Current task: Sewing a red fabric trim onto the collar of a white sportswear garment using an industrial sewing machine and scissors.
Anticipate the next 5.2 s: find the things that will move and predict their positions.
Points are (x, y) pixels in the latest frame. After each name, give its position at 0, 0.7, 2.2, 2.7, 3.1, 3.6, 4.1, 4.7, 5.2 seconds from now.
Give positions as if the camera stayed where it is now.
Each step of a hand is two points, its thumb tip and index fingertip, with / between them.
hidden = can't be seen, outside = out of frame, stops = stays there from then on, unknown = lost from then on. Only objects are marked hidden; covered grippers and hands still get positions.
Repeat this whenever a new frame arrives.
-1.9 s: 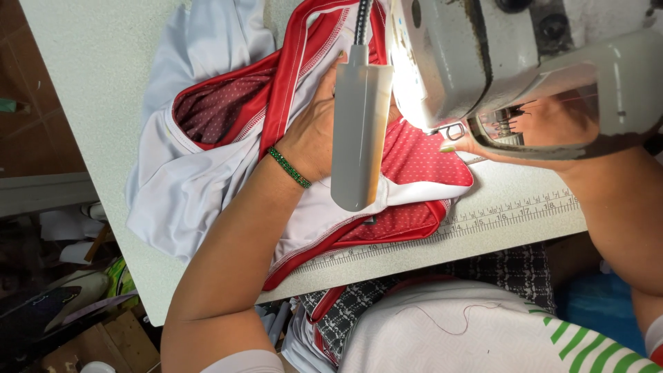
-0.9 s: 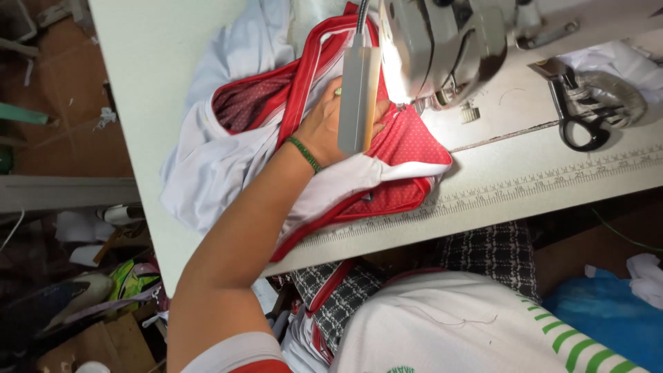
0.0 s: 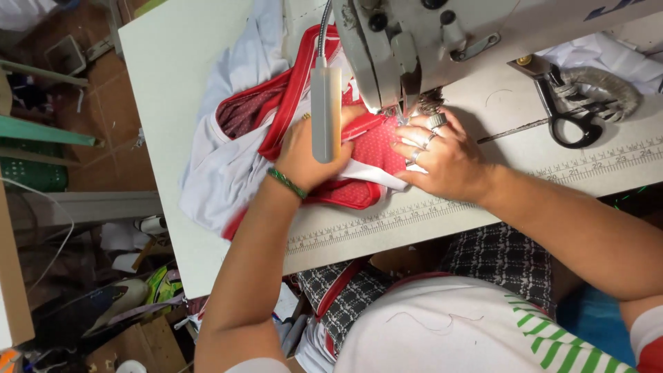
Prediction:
white sports garment with red trim: (280, 135) (284, 128) (293, 206) (278, 195) (265, 255) (288, 266) (289, 256) (293, 207) (284, 205)
left hand: (359, 141)/(349, 120) (380, 152)/(377, 131) (249, 210)/(231, 227) (292, 261)/(286, 259) (357, 350)/(350, 345) outside outside/(392, 365) outside outside
right hand: (392, 177)/(396, 148) (393, 173)/(391, 135) (400, 176)/(405, 178) (394, 220)/(396, 220) (390, 340)/(408, 348) outside (426, 355)/(408, 351) (391, 142)/(382, 141) (382, 159)/(420, 163)

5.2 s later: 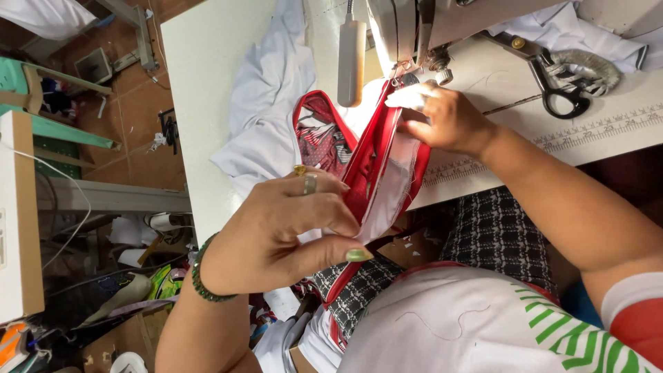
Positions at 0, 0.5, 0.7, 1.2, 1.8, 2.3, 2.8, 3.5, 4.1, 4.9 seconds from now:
white sports garment with red trim: (316, 140) (321, 145) (319, 129) (314, 121) (300, 104) (302, 114) (312, 118) (310, 109) (296, 98) (302, 102)
left hand: (363, 252)/(351, 246) (392, 221)/(398, 215) (332, 161)/(325, 161) (397, 138)/(391, 133) (377, 97)/(371, 68) (371, 212)/(358, 214) (419, 170)/(423, 171) (398, 127)/(393, 125) (375, 88)/(374, 87) (410, 160)/(407, 160)
right hand: (398, 126)/(432, 130) (435, 147)/(425, 140) (427, 148)/(415, 143) (422, 163)/(417, 153) (408, 127)/(404, 118) (408, 117)/(397, 118) (422, 162)/(423, 157) (421, 157)/(420, 154) (411, 111)/(408, 116) (422, 157)/(419, 155)

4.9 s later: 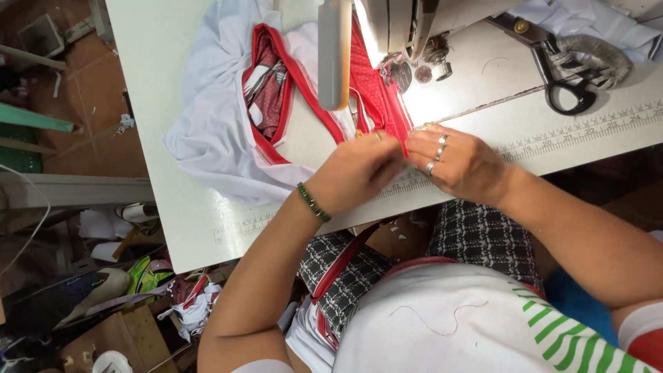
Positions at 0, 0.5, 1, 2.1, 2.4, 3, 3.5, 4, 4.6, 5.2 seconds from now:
white sports garment with red trim: (275, 98) (273, 96) (274, 89) (269, 82) (271, 83) (268, 85) (277, 82) (272, 68) (272, 147) (291, 133)
left hand: (397, 165)/(394, 165) (383, 138)/(374, 133) (379, 128)/(371, 126) (393, 131)/(388, 127) (384, 117)/(372, 115) (386, 130)/(381, 100) (274, 25)/(298, 1) outside/(206, 10) (248, 219)/(253, 202) (309, 192)/(302, 193)
right hand: (410, 160)/(407, 158) (406, 156)/(401, 151) (397, 134)/(398, 133) (393, 121)/(399, 122) (394, 117)/(398, 120) (393, 108)/(396, 113) (397, 102)/(393, 96) (395, 97)/(395, 98) (387, 117)/(387, 117) (411, 166)/(406, 162)

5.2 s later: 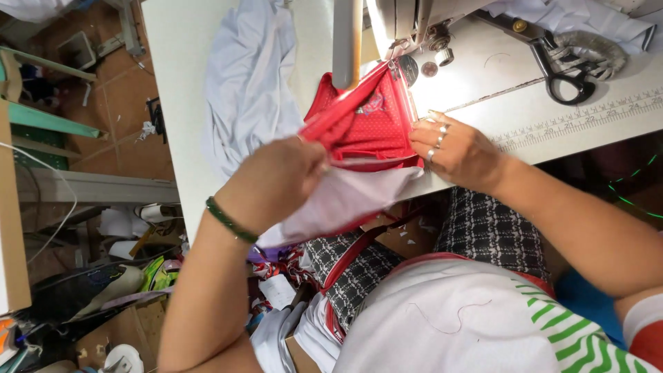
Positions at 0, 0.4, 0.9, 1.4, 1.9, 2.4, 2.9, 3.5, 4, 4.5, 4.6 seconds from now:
white sports garment with red trim: (306, 119) (307, 112) (301, 102) (285, 93) (292, 98) (303, 111) (298, 98) (292, 87) (302, 99) (300, 93) (298, 91)
left hand: (321, 169)/(315, 172) (393, 135)/(388, 132) (389, 129)/(384, 127) (370, 102)/(362, 74) (341, 174)/(329, 183) (406, 154)/(409, 144) (388, 121)/(389, 120) (365, 95)/(357, 68) (418, 199)/(412, 193) (393, 130)/(390, 125) (394, 129)/(390, 125)
right hand: (417, 154)/(412, 150) (417, 150)/(412, 142) (415, 149)/(410, 142) (405, 111)/(398, 106) (402, 104)/(394, 106) (417, 145)/(417, 142) (416, 134)/(410, 127) (412, 100)/(399, 101) (413, 130)/(408, 129) stops

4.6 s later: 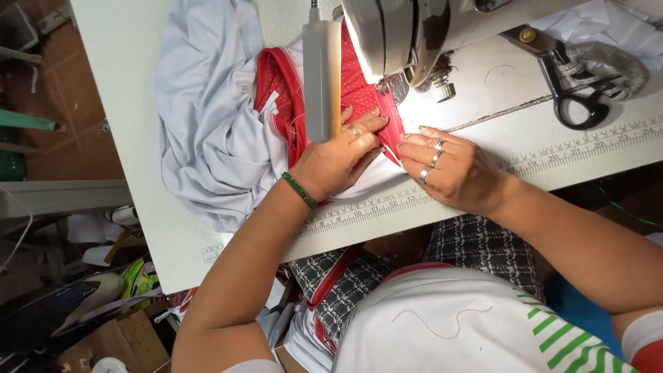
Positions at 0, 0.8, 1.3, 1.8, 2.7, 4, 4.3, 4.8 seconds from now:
white sports garment with red trim: (267, 114) (246, 105) (260, 126) (253, 111) (261, 116) (259, 100) (252, 103) (252, 101)
left hand: (380, 153)/(376, 148) (310, 107)/(312, 101) (396, 171)/(393, 168) (371, 123)/(363, 119) (394, 168)/(389, 163) (393, 158)/(388, 147) (382, 148)/(384, 123) (378, 150)/(386, 127)
right hand: (402, 165)/(399, 163) (388, 122)/(382, 114) (400, 166)/(397, 164) (396, 128)/(396, 129) (403, 171)/(402, 173) (395, 143)/(397, 145) (396, 132)/(396, 131) (410, 129)/(395, 127)

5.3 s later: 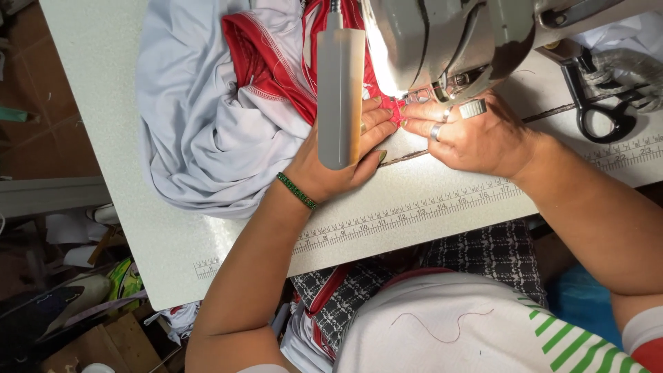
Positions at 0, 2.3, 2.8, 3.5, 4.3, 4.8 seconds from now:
white sports garment with red trim: (249, 104) (223, 103) (189, 106) (201, 152) (224, 191) (231, 203)
large black-handled scissors: (578, 68) (578, 68) (578, 68) hidden (437, 282) (375, 288)
left hand: (381, 150)/(393, 127) (344, 114)/(325, 74) (287, 96)/(276, 64) (321, 175)/(314, 168) (286, 202)/(254, 172) (218, 233)/(228, 226)

